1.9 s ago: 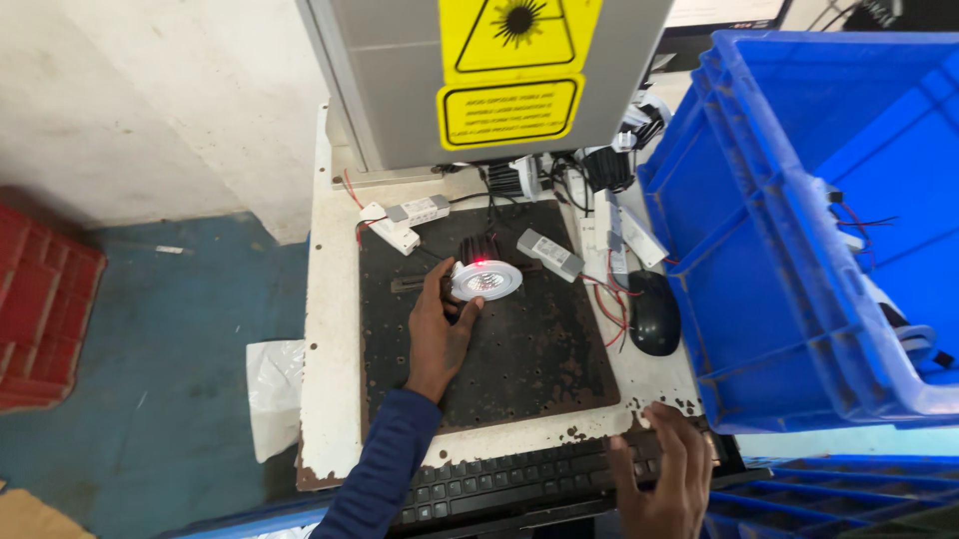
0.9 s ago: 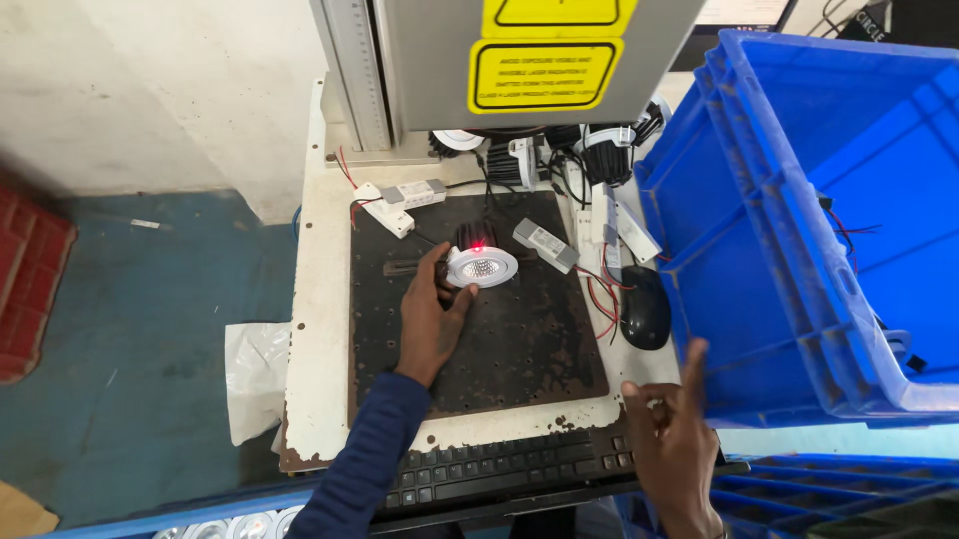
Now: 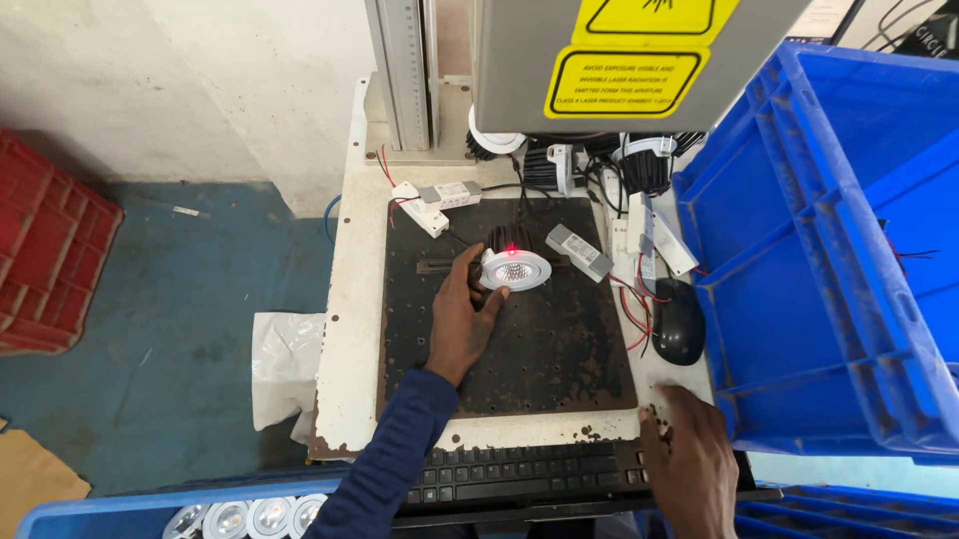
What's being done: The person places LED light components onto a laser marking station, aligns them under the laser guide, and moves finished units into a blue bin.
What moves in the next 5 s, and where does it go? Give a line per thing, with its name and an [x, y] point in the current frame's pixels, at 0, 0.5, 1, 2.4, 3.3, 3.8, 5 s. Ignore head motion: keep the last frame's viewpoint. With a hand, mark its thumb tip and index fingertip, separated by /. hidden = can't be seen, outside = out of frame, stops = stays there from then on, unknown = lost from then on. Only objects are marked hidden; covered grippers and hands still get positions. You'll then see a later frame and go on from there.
white LED downlight with black heat sink: [514, 262] [513, 261] [513, 262] [573, 248] [932, 238] [883, 235] [926, 286]
left hand: [507, 294]/[479, 244] [507, 294]/[479, 244] [506, 294]/[478, 244] [513, 298]/[483, 235] [478, 276]/[465, 242] [490, 288]/[481, 258] [493, 282]/[486, 261]
right hand: [647, 415]/[663, 393] [646, 418]/[663, 395] [649, 422]/[671, 390] [570, 252]/[578, 188] [921, 229]/[938, 192] [891, 216]/[876, 199] [567, 204]/[561, 156]

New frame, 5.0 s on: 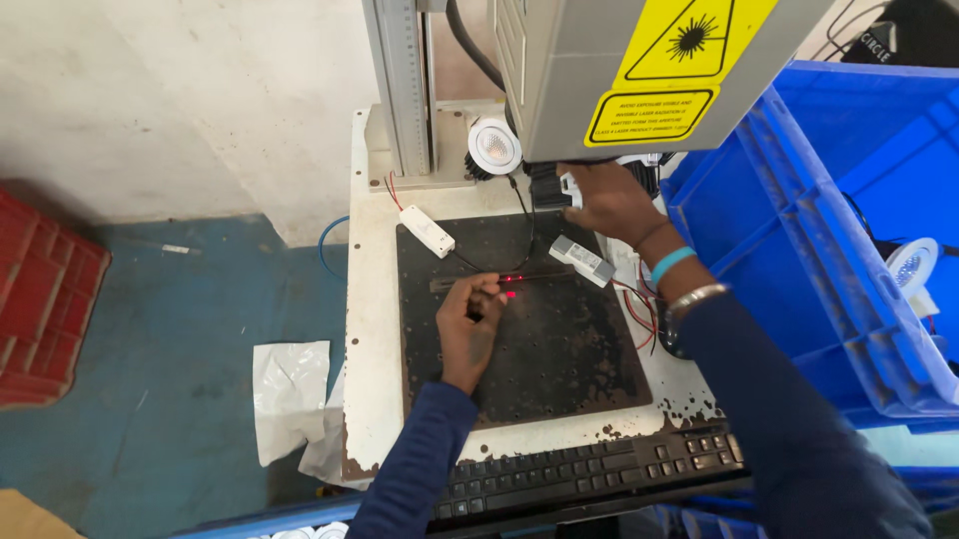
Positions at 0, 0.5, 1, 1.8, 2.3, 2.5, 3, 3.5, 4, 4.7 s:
white LED downlight with black heat sink: [556, 187] [523, 276] [518, 276] [524, 285] [525, 284] [525, 284] [526, 283] [520, 273] stops
left hand: [502, 298]/[494, 279] [522, 300]/[499, 264] [509, 303]/[492, 264] [512, 293]/[495, 272] [511, 293]/[503, 281] [512, 293]/[503, 286] [515, 291]/[495, 265] stops
right hand: [565, 217]/[557, 173] [549, 259]/[542, 273] [533, 296]/[547, 262] [527, 290]/[546, 273] [538, 294]/[541, 290] [536, 296]/[542, 291] [533, 288]/[546, 266] [532, 295]/[548, 262] [632, 435]/[640, 427] [627, 471]/[639, 451]

